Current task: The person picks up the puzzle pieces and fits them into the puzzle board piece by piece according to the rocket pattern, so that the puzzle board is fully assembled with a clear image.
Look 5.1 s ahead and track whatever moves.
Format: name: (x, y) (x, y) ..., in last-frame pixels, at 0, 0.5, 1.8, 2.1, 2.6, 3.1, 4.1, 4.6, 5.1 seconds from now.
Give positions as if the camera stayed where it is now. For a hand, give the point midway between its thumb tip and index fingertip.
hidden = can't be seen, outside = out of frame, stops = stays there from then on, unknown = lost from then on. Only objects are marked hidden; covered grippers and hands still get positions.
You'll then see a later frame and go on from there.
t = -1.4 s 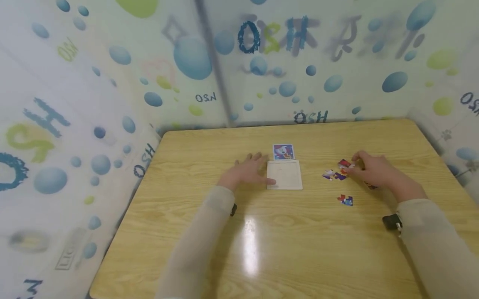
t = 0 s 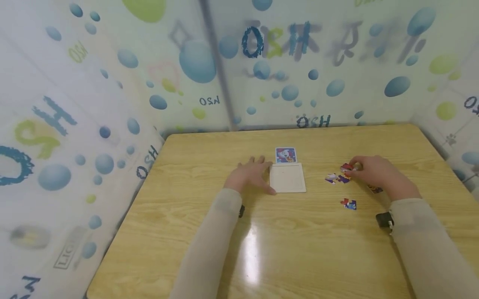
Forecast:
red corner puzzle piece: (347, 168) (346, 162) (276, 169) stops
right hand: (345, 170) (342, 162) (274, 169) (275, 169) (273, 167) (284, 155) (360, 143) (377, 151) (379, 163)

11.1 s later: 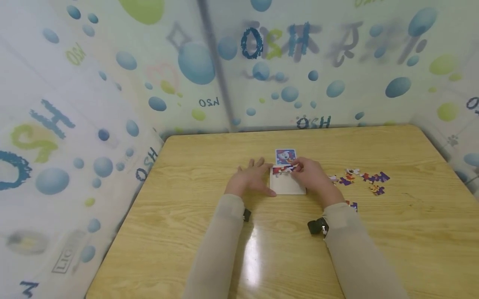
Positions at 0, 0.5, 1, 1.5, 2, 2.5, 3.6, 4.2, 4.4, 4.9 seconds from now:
right hand: (287, 169) (285, 170) (285, 170) (284, 171) (284, 171) (284, 171) (303, 163) (371, 161) (381, 167) (383, 177)

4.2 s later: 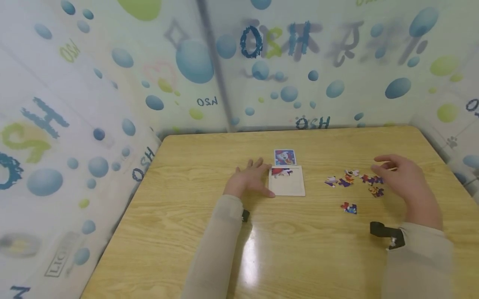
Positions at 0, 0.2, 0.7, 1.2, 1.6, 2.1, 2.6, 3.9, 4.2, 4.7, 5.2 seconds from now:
purple corner puzzle piece: (379, 179) (379, 179) (382, 178) (382, 179) (382, 179) (384, 177) (378, 171) (308, 170) (294, 171) stops
right hand: (371, 162) (381, 168) (383, 178) (383, 178) (383, 180) (385, 178) (378, 171) (303, 169) (292, 169) stops

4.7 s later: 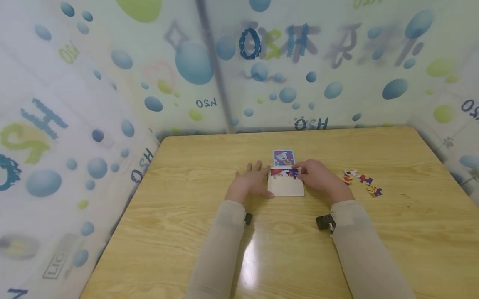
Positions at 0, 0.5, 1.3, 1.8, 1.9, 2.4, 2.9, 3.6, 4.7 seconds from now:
white and lavender puzzle piece: (330, 181) (330, 181) (330, 181) (330, 181) (330, 181) (330, 181) (328, 181) (325, 183) (320, 183)
right hand: (291, 171) (290, 171) (290, 172) (299, 165) (304, 165) (327, 174) (328, 179) (323, 184) (318, 184)

